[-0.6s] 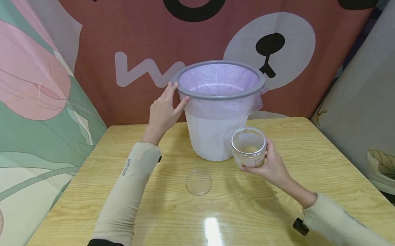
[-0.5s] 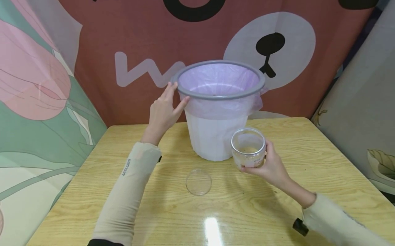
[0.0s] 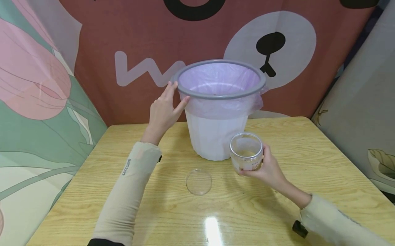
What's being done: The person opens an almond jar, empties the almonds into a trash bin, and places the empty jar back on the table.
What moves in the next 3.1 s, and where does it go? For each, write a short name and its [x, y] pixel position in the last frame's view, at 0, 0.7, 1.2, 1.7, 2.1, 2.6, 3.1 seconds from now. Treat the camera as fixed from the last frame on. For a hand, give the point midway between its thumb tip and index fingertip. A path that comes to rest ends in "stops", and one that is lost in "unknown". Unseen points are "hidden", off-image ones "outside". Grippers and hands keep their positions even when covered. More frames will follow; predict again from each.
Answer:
clear plastic jar: [246, 154] [243, 161] [240, 166] [240, 167] [240, 167] [241, 168] hidden
right hand: [250, 157] [246, 164] [243, 169] stops

